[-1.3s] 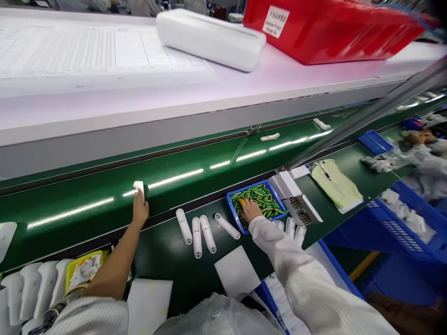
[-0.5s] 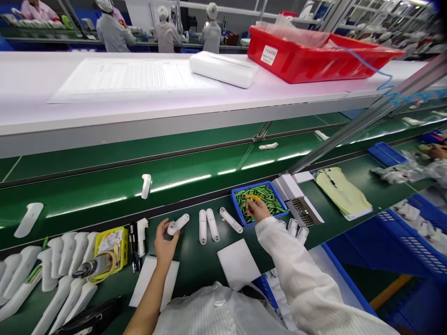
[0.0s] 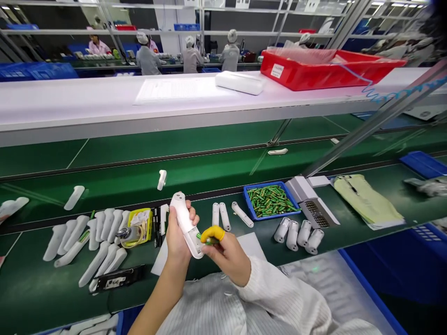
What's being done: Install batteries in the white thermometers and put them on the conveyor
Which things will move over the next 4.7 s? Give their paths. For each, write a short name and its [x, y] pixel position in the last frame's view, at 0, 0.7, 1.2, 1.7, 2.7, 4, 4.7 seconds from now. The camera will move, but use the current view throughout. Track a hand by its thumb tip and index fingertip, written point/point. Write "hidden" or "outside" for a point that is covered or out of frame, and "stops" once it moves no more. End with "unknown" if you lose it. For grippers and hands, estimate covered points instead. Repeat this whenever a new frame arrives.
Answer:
white thermometer: [186, 224] [179, 241] [176, 235] [201, 216] [197, 166] [139, 196] [139, 196]
white thermometer: [216, 215] [216, 215] [216, 215] [216, 215] [216, 215] [183, 229] [182, 233]
pair of green batteries: [205, 239] [193, 254] hidden hidden hidden hidden hidden
left hand: [173, 204]/[183, 201] [165, 217]/[176, 212] [160, 219]/[174, 216] [197, 213]/[200, 203] [197, 176]/[195, 172] [166, 209]/[177, 202] [158, 213]/[170, 209]
right hand: [205, 246]/[202, 242] [207, 245]/[206, 241] [195, 261]/[192, 246] [216, 231]/[206, 226] [260, 206]/[262, 203] [200, 256]/[204, 261] [218, 229]/[211, 233]

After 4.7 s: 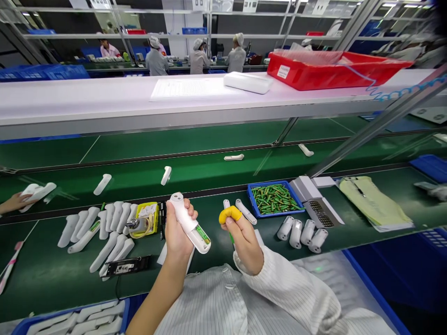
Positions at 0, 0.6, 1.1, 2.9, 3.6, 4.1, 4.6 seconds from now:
white thermometer: [189, 222] [186, 220] [207, 211] [167, 183] stops
white thermometer: [234, 157] [234, 157] [234, 157] [207, 165] [208, 196] [207, 210] [205, 212]
pair of green batteries: hidden hidden hidden hidden [226, 201] [220, 220] [221, 219]
left hand: [169, 200]/[180, 197] [166, 204]/[180, 205] [206, 204]/[208, 197] [210, 165]/[208, 163] [206, 191]/[200, 183] [209, 210]/[194, 188] [206, 209]/[187, 190]
right hand: [225, 215]/[218, 221] [200, 244]/[196, 235] [221, 223]/[214, 222] [262, 187]/[263, 194] [235, 199]/[228, 204] [220, 224]/[220, 220] [226, 213]/[226, 208]

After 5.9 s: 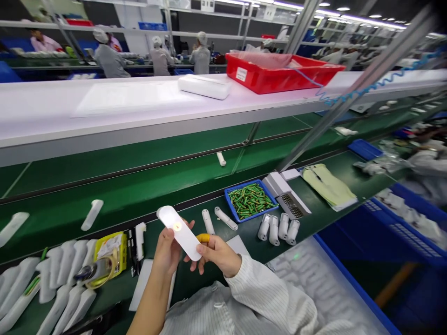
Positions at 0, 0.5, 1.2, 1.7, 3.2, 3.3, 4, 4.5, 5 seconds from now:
white thermometer: [180, 233] [174, 192] [93, 213] stops
white thermometer: [221, 158] [221, 158] [218, 152] [218, 164] outside outside [119, 324] [159, 265] [182, 236]
green battery: hidden hidden hidden hidden [161, 306] [160, 303] [161, 293] hidden hidden
left hand: [171, 227]/[181, 220] [175, 199]/[173, 191] [214, 171]/[213, 166] [203, 178]/[198, 176] [89, 265]/[107, 259] [92, 265]/[110, 260] [118, 261]/[138, 260] [145, 250]/[163, 228] [175, 234]/[185, 221]
right hand: [194, 244]/[187, 247] [239, 206]/[243, 203] [241, 198]/[242, 204] [248, 190]/[246, 195] [150, 285]/[160, 274] [151, 283]/[162, 274] [159, 302]/[156, 294] [184, 270]/[178, 253] [196, 248]/[184, 253]

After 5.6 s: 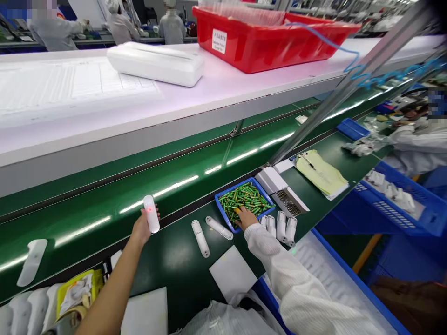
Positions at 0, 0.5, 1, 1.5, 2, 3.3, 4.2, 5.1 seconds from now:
white thermometer: [151, 214] [161, 234] [155, 219] [40, 250] stops
white thermometer: [200, 238] [200, 238] [200, 238] [200, 238] [165, 255] outside [182, 265] [156, 217]
pair of green batteries: hidden hidden hidden hidden [233, 224] outside hidden hidden
left hand: [147, 207]/[156, 206] [150, 238]/[164, 221] [158, 210]/[160, 212] [165, 214]/[162, 202] [181, 259]/[183, 255] outside outside/[156, 289] [164, 217]/[163, 209]
right hand: [235, 220]/[235, 213] [236, 219]/[236, 214] [233, 217]/[234, 213] [238, 198]/[237, 198] [231, 213]/[232, 217] outside outside/[181, 319] [233, 210]/[234, 206]

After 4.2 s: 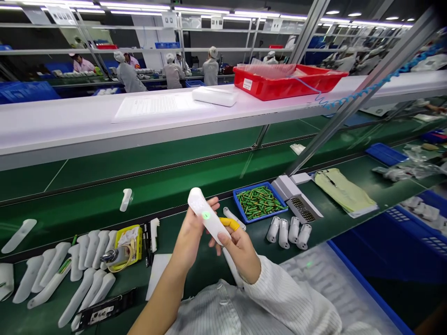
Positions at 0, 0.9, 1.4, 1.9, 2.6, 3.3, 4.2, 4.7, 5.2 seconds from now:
white thermometer: [209, 217] [181, 205] [162, 196] stops
white thermometer: [234, 217] [234, 217] [234, 217] [217, 212] [171, 234] [190, 243] [186, 240] [181, 234] [193, 232]
green battery: hidden hidden hidden hidden [234, 228] [205, 260] [199, 268] [193, 262] hidden
left hand: [198, 209]/[204, 198] [192, 199]/[191, 195] [210, 201]/[211, 193] [217, 208]/[219, 205] [180, 236]/[183, 229] [177, 220]/[194, 209] [168, 230]/[191, 214] [155, 225]/[175, 213] [172, 229]/[193, 235]
right hand: [218, 232]/[213, 224] [249, 204]/[249, 202] [245, 208]/[246, 205] [252, 195]/[249, 196] [239, 224]/[234, 226] [204, 267]/[201, 264] [198, 287]/[199, 262] [213, 244]/[207, 246] [200, 258]/[203, 242]

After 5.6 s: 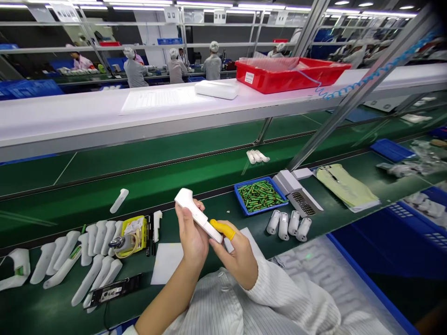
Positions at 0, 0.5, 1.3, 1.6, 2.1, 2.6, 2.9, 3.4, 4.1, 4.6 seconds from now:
white thermometer: [198, 216] [216, 210] [199, 179] [162, 194] stops
white thermometer: [273, 222] [273, 222] [273, 222] [273, 222] [270, 223] [235, 213] [218, 218] [187, 229] [179, 233] [179, 228]
green battery: hidden hidden hidden hidden hidden [247, 222] [226, 232] [201, 242] [195, 243] hidden
green battery: hidden hidden hidden hidden hidden [265, 225] [245, 240] [217, 229] [200, 231] hidden
left hand: [182, 206]/[190, 199] [214, 208]/[217, 199] [205, 185]/[203, 178] [262, 228]/[270, 224] [261, 225]/[261, 218] [213, 187]/[223, 185] [197, 193]/[205, 189] [164, 202]/[173, 198] [154, 210]/[163, 205] [153, 206]/[163, 201]
right hand: [213, 238]/[209, 224] [231, 222]/[220, 224] [257, 196]/[257, 192] [258, 190]/[258, 189] [277, 185]/[275, 192] [253, 221]/[256, 227] [226, 244]/[232, 242] [218, 228]/[216, 236] [188, 243]/[195, 226] [188, 257]/[187, 231]

